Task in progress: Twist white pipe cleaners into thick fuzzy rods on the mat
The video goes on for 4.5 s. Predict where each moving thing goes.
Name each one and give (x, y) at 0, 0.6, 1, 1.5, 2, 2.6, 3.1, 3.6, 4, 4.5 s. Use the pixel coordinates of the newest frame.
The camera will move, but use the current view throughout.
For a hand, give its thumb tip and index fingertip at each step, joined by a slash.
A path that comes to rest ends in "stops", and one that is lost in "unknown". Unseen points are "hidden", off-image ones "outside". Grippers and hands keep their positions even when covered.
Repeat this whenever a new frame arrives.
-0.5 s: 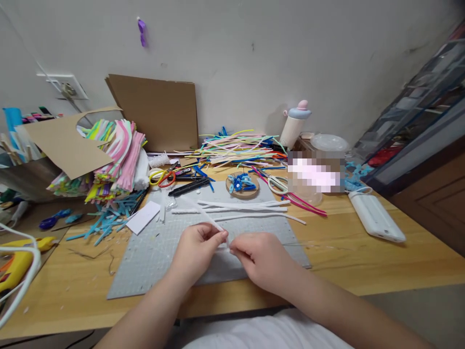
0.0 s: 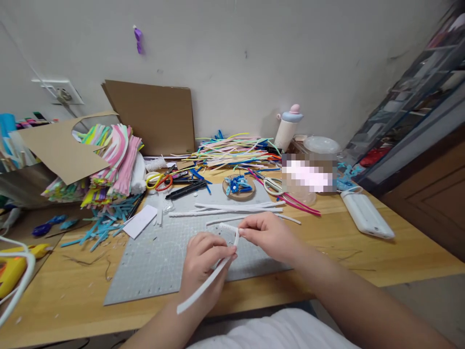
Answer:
white pipe cleaner: (217, 271) (174, 190) outside (309, 116) (311, 243) (252, 212) (251, 252) (252, 261) (259, 259) (233, 207)
thin white wire: (238, 231) (250, 210) (257, 197) (266, 179) (250, 215) (203, 226) (168, 235) (141, 220) (156, 238) (172, 237)
left hand: (231, 254)/(237, 254) (216, 229)/(205, 198) (222, 209)/(218, 177) (260, 183)/(258, 193) (238, 219)/(235, 228) (224, 223)/(226, 229) (224, 234)/(228, 236) (227, 240)/(228, 247) (227, 235)/(227, 243) (227, 227)/(228, 225)
right hand: (238, 232)/(237, 241) (283, 128)/(272, 133) (322, 70)/(333, 68) (279, 161)/(285, 159) (268, 209)/(267, 209) (229, 222)/(233, 225) (232, 224)/(238, 237) (230, 231)/(237, 240) (229, 228)/(235, 236) (230, 235)/(233, 241)

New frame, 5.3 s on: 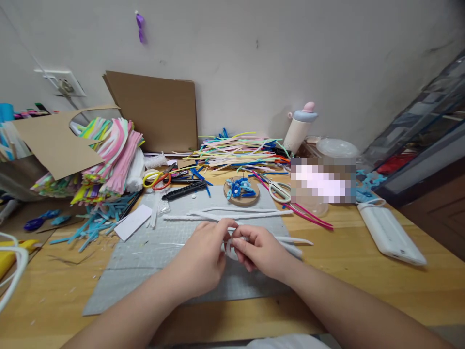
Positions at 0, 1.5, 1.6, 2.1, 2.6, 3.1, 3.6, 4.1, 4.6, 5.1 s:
white pipe cleaner: (283, 246) (261, 261) (251, 239) (231, 202) (232, 196) (228, 173) (232, 205) (228, 218) (226, 225) (249, 192)
thin white wire: (163, 244) (154, 238) (160, 237) (133, 233) (120, 213) (92, 186) (121, 219) (119, 222) (119, 207) (134, 181)
left hand: (217, 253)/(239, 231) (226, 237)/(227, 240) (225, 238)/(226, 242) (228, 238)/(235, 232) (218, 237)/(234, 230) (215, 216)/(231, 202) (217, 232)/(229, 223) (215, 232)/(224, 229) (215, 231)/(223, 227) (209, 226)/(217, 227)
right hand: (231, 240)/(237, 249) (230, 235)/(233, 244) (229, 238)/(232, 249) (232, 235)/(236, 245) (233, 232)/(235, 244) (235, 212)/(240, 225) (230, 231)/(226, 239) (227, 223)/(230, 235) (225, 227)/(228, 238) (249, 202)/(251, 212)

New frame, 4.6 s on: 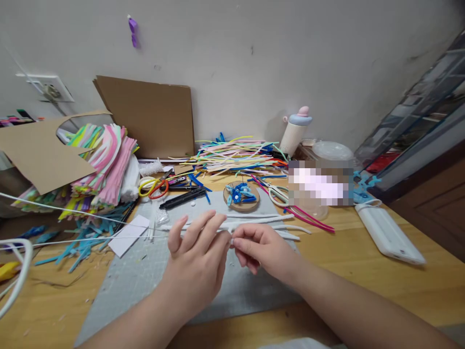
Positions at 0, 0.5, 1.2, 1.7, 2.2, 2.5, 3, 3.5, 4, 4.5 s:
white pipe cleaner: (232, 237) (254, 201) (246, 227) (216, 249) (213, 257) (206, 231) (213, 259) (265, 271) (251, 204) (256, 207)
thin white wire: (116, 225) (132, 194) (184, 112) (168, 155) (177, 148) (217, 155) (199, 137) (179, 147) (125, 177) (132, 167)
left hand: (222, 245)/(230, 239) (214, 237)/(222, 239) (246, 222)/(246, 221) (238, 229)/(240, 227) (240, 234)/(236, 230) (234, 227)/(236, 230) (235, 232)/(234, 234) (241, 243)/(235, 237) (239, 229)/(233, 235) (236, 227)/(228, 232)
right hand: (232, 239)/(235, 250) (255, 212)/(257, 221) (248, 223)/(247, 233) (240, 221)/(240, 232) (240, 225)/(241, 235) (238, 229)/(237, 236) (240, 232)/(240, 238) (234, 239)/(235, 243) (238, 240)/(237, 247) (238, 237)/(234, 242)

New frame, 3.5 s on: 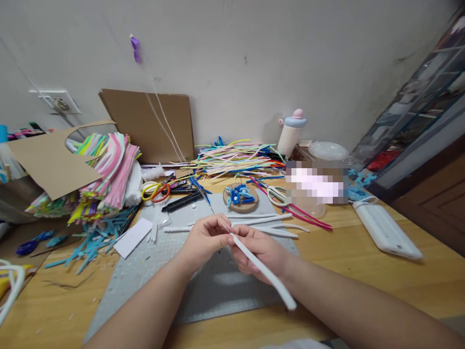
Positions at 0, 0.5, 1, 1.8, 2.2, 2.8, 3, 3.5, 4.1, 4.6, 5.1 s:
white pipe cleaner: (260, 266) (247, 203) (252, 206) (224, 229) (207, 242) (217, 254) (231, 240) (237, 208) (213, 243) (227, 225) (227, 227)
thin white wire: (178, 152) (130, 182) (136, 172) (139, 148) (160, 143) (152, 152) (142, 176) (136, 176) (162, 140) (128, 186) (141, 161)
left hand: (238, 239)/(232, 234) (236, 228)/(231, 233) (233, 225)/(226, 230) (226, 226)/(230, 227) (216, 228)/(227, 226) (228, 239)/(219, 234) (230, 240)/(224, 231) (231, 230)/(229, 227) (223, 230)/(227, 230) (230, 238)/(225, 229) (223, 221)/(228, 224)
right hand: (231, 236)/(233, 241) (235, 237)/(235, 245) (236, 234)/(231, 239) (236, 232)/(233, 239) (239, 230)/(239, 238) (235, 240)/(231, 248) (231, 241)/(228, 250) (230, 239)/(225, 251) (238, 230)/(234, 236) (229, 241)/(227, 253) (234, 235)/(230, 246)

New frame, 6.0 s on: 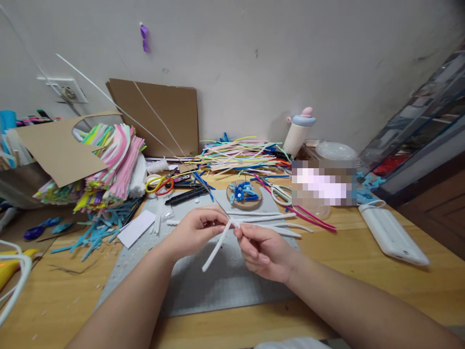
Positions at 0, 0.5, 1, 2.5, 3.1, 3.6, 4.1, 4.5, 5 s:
white pipe cleaner: (219, 243) (229, 241) (229, 228) (227, 223) (215, 229) (214, 239) (220, 216) (225, 225) (232, 219)
thin white wire: (163, 143) (140, 175) (141, 165) (148, 157) (156, 150) (132, 188) (181, 136) (180, 152) (153, 157)
left hand: (230, 226)/(233, 230) (230, 237)/(224, 234) (231, 224)/(232, 224) (223, 213)/(228, 217) (226, 230)/(226, 227) (230, 243)/(220, 243) (228, 217)/(229, 217) (219, 220)/(231, 219) (232, 217)/(226, 214)
right hand: (241, 229)/(238, 236) (234, 237)/(232, 248) (236, 233)/(232, 246) (237, 230)/(233, 242) (240, 232)/(237, 239) (236, 240)/(235, 248) (241, 224)/(240, 231) (241, 224)/(238, 230) (238, 225)/(236, 237)

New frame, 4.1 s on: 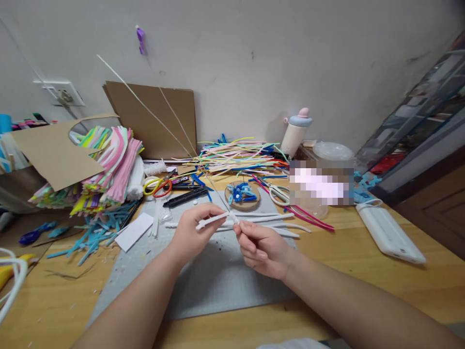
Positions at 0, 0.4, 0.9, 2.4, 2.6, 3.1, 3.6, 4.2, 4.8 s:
white pipe cleaner: (218, 218) (223, 227) (230, 220) (227, 224) (228, 223) (218, 230) (220, 221) (225, 215) (228, 225)
thin white wire: (178, 139) (178, 155) (150, 159) (158, 153) (162, 154) (150, 154) (139, 173) (155, 160) (159, 160)
left hand: (226, 219)/(227, 218) (217, 221)/(229, 220) (230, 219)/(224, 216) (225, 228)/(223, 225) (220, 222)/(222, 224) (221, 231)/(217, 231) (226, 221)/(222, 204) (227, 221)/(219, 223) (227, 224)/(228, 221)
right hand: (239, 225)/(238, 232) (239, 226)/(236, 232) (236, 226)/(234, 239) (236, 230)/(234, 238) (237, 230)/(235, 237) (235, 237)/(234, 246) (230, 237)/(230, 250) (234, 234)/(233, 245) (237, 233)/(233, 242)

